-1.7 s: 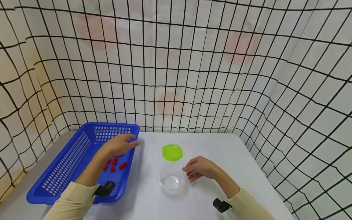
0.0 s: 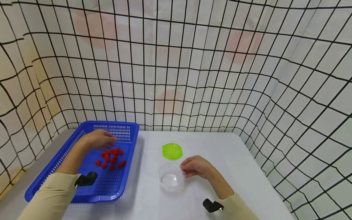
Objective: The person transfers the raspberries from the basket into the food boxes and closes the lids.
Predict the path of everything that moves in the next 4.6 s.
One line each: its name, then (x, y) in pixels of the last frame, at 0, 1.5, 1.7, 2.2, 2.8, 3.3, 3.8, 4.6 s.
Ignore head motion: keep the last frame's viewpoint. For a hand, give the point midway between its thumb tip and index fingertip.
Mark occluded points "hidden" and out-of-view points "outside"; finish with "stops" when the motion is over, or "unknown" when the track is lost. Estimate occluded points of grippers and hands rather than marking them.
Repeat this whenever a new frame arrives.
red raspberry: (98, 163) (98, 163) (98, 163) (98, 163) (99, 163) (99, 159) (107, 145) (132, 139)
left hand: (118, 140) (99, 158) (100, 159) (101, 160) (102, 161) (101, 158) (111, 145) (135, 138)

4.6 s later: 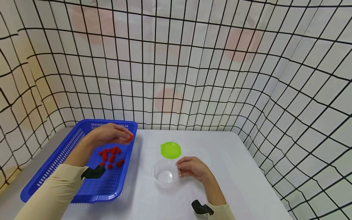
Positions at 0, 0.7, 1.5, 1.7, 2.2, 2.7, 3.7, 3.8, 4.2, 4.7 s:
red raspberry: (130, 138) (148, 144) (165, 160) (167, 165) (169, 168) (168, 170) (170, 180) stops
left hand: (133, 137) (151, 143) (167, 157) (170, 162) (172, 166) (171, 166) (159, 149) (153, 145) (128, 139) (109, 150)

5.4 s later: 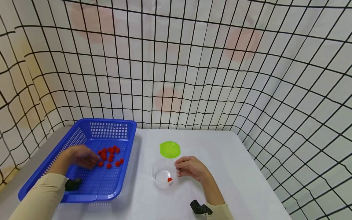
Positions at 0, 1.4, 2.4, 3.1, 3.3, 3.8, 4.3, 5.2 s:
red raspberry: (101, 164) (101, 163) (120, 143) (147, 150) (152, 155) (161, 167) (167, 170) (166, 174)
left hand: (102, 159) (104, 159) (125, 142) (151, 148) (156, 153) (165, 164) (170, 167) (170, 172)

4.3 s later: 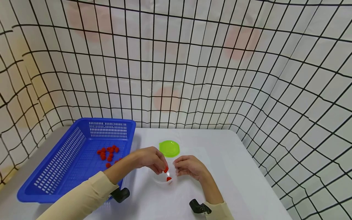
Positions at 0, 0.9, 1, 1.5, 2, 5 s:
red raspberry: (166, 170) (165, 174) (165, 175) (164, 181) stops
left hand: (169, 167) (169, 171) (169, 171) (169, 167) (155, 143) unknown

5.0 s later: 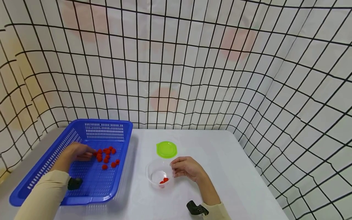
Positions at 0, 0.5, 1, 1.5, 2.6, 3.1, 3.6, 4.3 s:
red raspberry: hidden hidden (95, 149) (100, 139) (154, 147) (161, 162) (165, 167) (162, 173)

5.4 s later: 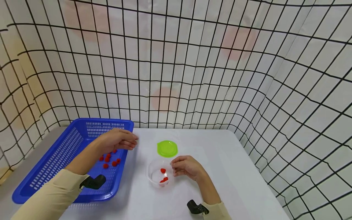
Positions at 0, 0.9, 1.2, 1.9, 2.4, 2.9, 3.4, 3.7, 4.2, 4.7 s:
red raspberry: (100, 155) (100, 155) (100, 155) (100, 155) (100, 155) (100, 155) (100, 154) (98, 154) (99, 148) (116, 139)
left hand: (140, 138) (105, 139) (101, 144) (99, 150) (101, 153) (101, 154) (101, 152) (101, 152) (102, 147) (121, 138)

